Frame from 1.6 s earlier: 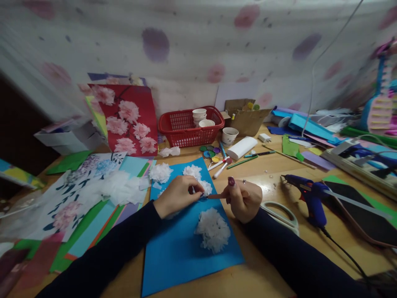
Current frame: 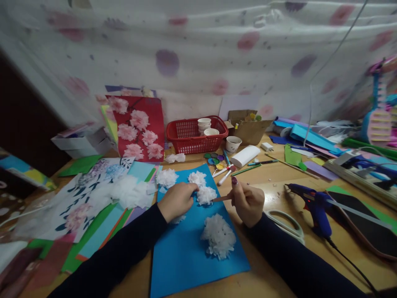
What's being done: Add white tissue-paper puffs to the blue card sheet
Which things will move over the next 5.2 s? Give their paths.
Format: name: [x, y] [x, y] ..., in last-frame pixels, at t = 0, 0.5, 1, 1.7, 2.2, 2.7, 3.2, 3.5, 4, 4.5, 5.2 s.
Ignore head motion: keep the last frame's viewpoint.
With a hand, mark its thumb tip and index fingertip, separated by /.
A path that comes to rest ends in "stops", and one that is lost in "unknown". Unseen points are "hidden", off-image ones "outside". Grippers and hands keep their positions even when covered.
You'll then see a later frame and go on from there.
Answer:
small white tissue piece: hidden hidden hidden [158, 170] [200, 198] [205, 201] [209, 214] [209, 216] [208, 204] stops
left hand: [190, 198]/[199, 193] [188, 193]/[196, 189] [148, 186]/[148, 183] [156, 169]/[153, 169] [195, 197]/[196, 194] [200, 202]/[205, 202] [206, 213]/[208, 202] [209, 214]/[212, 200] [204, 205]/[205, 191] [203, 207]/[205, 196] [201, 202]/[209, 189]
right hand: [233, 181]/[228, 200] [238, 175]/[230, 194] [239, 173]/[232, 191] [242, 176]/[233, 194] [233, 175]/[227, 195] [233, 174]/[227, 193] [235, 174]/[232, 196] [232, 175]/[231, 198] [240, 172]/[235, 193] [228, 177]/[224, 194] [225, 183]/[222, 199]

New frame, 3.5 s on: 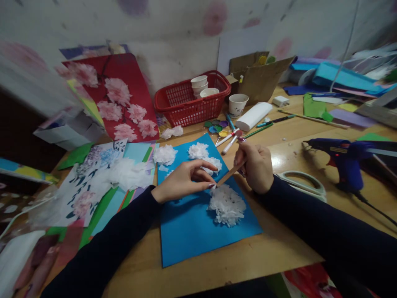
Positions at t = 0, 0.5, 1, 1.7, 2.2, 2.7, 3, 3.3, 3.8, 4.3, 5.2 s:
flat wooden craft stick: [231, 172] [234, 166] [226, 166] [224, 170] [225, 170] [223, 172] [221, 173] [219, 173] [228, 164] [224, 166] [225, 160]
small white tissue piece: [214, 188] [212, 176] [212, 175] [211, 175] [212, 175] [213, 174] hidden hidden hidden hidden hidden
left hand: [214, 186]/[217, 171] [207, 177]/[207, 163] [207, 180]/[208, 168] [204, 174]/[212, 159] [205, 175]/[212, 157] [205, 173]/[212, 160] [209, 188]/[209, 156] [207, 187]/[206, 154] [184, 169]/[186, 153] [141, 172]/[138, 165] [187, 159]/[188, 161]
right hand: [239, 138]/[239, 165] [249, 132]/[244, 158] [233, 142]/[230, 162] [230, 149]/[228, 168] [231, 148]/[229, 169] [226, 156]/[235, 178] [223, 160]/[238, 180] [219, 161]/[226, 178] [246, 129]/[237, 155] [241, 131]/[236, 156] [239, 134]/[230, 156]

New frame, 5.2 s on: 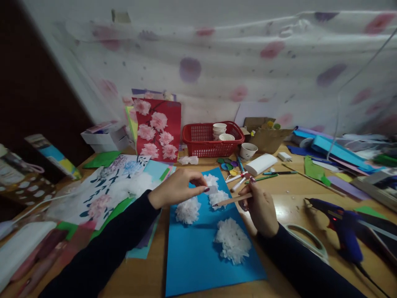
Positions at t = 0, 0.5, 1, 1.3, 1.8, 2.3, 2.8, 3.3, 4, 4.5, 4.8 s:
small white tissue piece: [212, 191] [222, 200] [223, 199] [223, 201] [222, 202] [220, 196] stops
left hand: [208, 190]/[208, 192] [221, 203]/[219, 204] [218, 202]/[217, 204] [221, 204]/[217, 207] [222, 207]/[216, 208] [218, 203]/[211, 202] [221, 207]/[214, 206] [223, 211]/[215, 208] [218, 206]/[211, 197] [217, 203]/[213, 189] [216, 205]/[216, 189]
right hand: [251, 180]/[241, 196] [253, 180]/[243, 194] [253, 179]/[243, 194] [251, 181]/[240, 196] [251, 182]/[238, 198] [256, 178]/[246, 193] [257, 181]/[245, 195] [256, 181]/[247, 195] [259, 180]/[250, 194] [255, 179]/[252, 192] [254, 179]/[251, 194]

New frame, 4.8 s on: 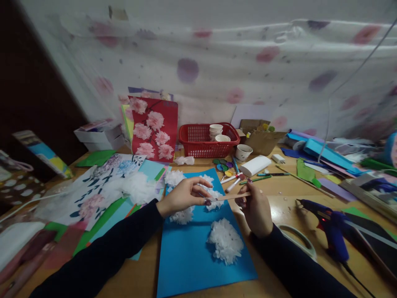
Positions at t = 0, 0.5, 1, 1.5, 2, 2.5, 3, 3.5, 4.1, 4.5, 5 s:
flat wooden craft stick: [235, 196] [235, 196] [238, 195] [240, 193] [239, 195] [237, 197] [236, 196] [242, 202] [238, 199] [242, 205] [236, 205]
small white tissue piece: [215, 199] [216, 198] [215, 197] [216, 197] [216, 197] [216, 198] [216, 197] [215, 199] [225, 204] [226, 206] [223, 205]
left hand: [210, 204]/[210, 189] [211, 203]/[212, 191] [214, 202]/[212, 190] [215, 201]/[211, 190] [215, 204]/[211, 190] [215, 205]/[212, 192] [213, 202]/[211, 190] [212, 201]/[209, 188] [220, 206]/[227, 192] [217, 205]/[228, 191] [217, 203]/[227, 192]
right hand: [247, 179]/[244, 194] [246, 180]/[244, 194] [250, 177]/[248, 191] [254, 179]/[252, 191] [250, 180]/[248, 193] [249, 180]/[247, 195] [249, 179]/[246, 193] [261, 179]/[250, 199] [249, 182]/[240, 198] [256, 184]/[245, 203] [244, 189]/[237, 207]

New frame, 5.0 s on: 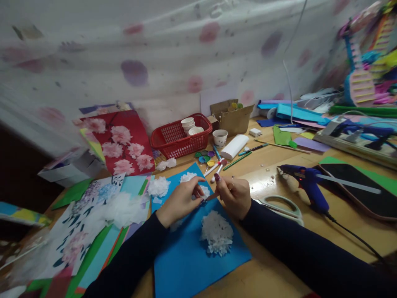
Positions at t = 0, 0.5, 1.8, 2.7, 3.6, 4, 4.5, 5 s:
flat wooden craft stick: [213, 196] [210, 199] [217, 178] [217, 185] [216, 192] stops
small white tissue piece: hidden hidden hidden [190, 217] [198, 205] [198, 203] [202, 204] [203, 206]
left hand: [200, 199]/[207, 184] [197, 225]/[198, 186] [132, 202]/[129, 200] [193, 222]/[194, 219] [200, 201]/[200, 203] [201, 206]/[202, 206] stops
right hand: [216, 178]/[216, 197] [208, 183]/[216, 201] [221, 166]/[223, 174] [225, 161]/[224, 177] [225, 166]/[223, 186] [229, 163]/[225, 183] [229, 164]/[228, 183] [225, 162]/[225, 184]

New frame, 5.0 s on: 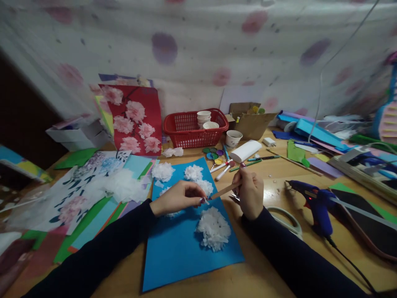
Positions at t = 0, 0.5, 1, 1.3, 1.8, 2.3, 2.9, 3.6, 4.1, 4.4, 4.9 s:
flat wooden craft stick: [225, 190] [225, 188] [225, 190] [225, 192] [217, 196] [212, 194] [219, 191] [226, 185] [217, 187] stops
left hand: [206, 202]/[206, 201] [208, 200]/[208, 197] [201, 200]/[203, 201] [201, 197]/[205, 199] [199, 196]/[202, 198] [188, 191]/[196, 189] [181, 185]/[189, 182] [142, 178]/[139, 178] [188, 193]/[194, 179] [191, 190]/[195, 180] [193, 194]/[197, 182]
right hand: [241, 163]/[236, 184] [243, 163]/[234, 183] [242, 167]/[232, 186] [238, 169]/[229, 189] [227, 179]/[222, 195] [221, 178]/[218, 194] [238, 168]/[228, 188] [240, 164]/[236, 179] [234, 167]/[228, 185] stops

